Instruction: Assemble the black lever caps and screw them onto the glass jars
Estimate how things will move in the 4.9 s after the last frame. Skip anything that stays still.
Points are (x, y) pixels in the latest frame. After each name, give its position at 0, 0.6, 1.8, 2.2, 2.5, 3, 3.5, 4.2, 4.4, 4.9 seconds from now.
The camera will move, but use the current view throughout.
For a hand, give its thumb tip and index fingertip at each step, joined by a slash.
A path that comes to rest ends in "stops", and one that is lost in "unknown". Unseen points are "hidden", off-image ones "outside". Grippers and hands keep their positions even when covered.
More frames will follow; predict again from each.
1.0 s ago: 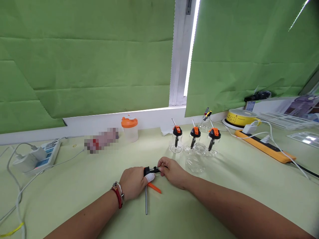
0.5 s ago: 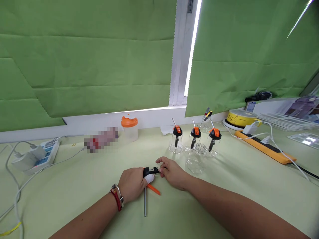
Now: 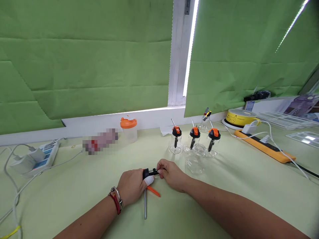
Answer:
small black plastic pump tube: (156, 172) (156, 172) (171, 162) (176, 163) (169, 167) (169, 166) (167, 165) (169, 166) stops
left hand: (151, 175)/(143, 182) (151, 175)/(143, 182) (148, 175)/(139, 182) (148, 175)/(139, 181) (149, 175)/(139, 181) (149, 175)/(139, 181) (149, 176)/(139, 182) (139, 181)/(138, 180) (139, 182)/(138, 182) (141, 184)/(142, 184)
right hand: (160, 171)/(157, 170) (160, 171)/(158, 171) (175, 162)/(174, 165) (176, 161)/(179, 166) (171, 169)/(170, 167) (170, 170)/(168, 165) (168, 166)/(164, 163) (165, 172)/(155, 175) (158, 177)/(155, 177) (157, 192)/(157, 196)

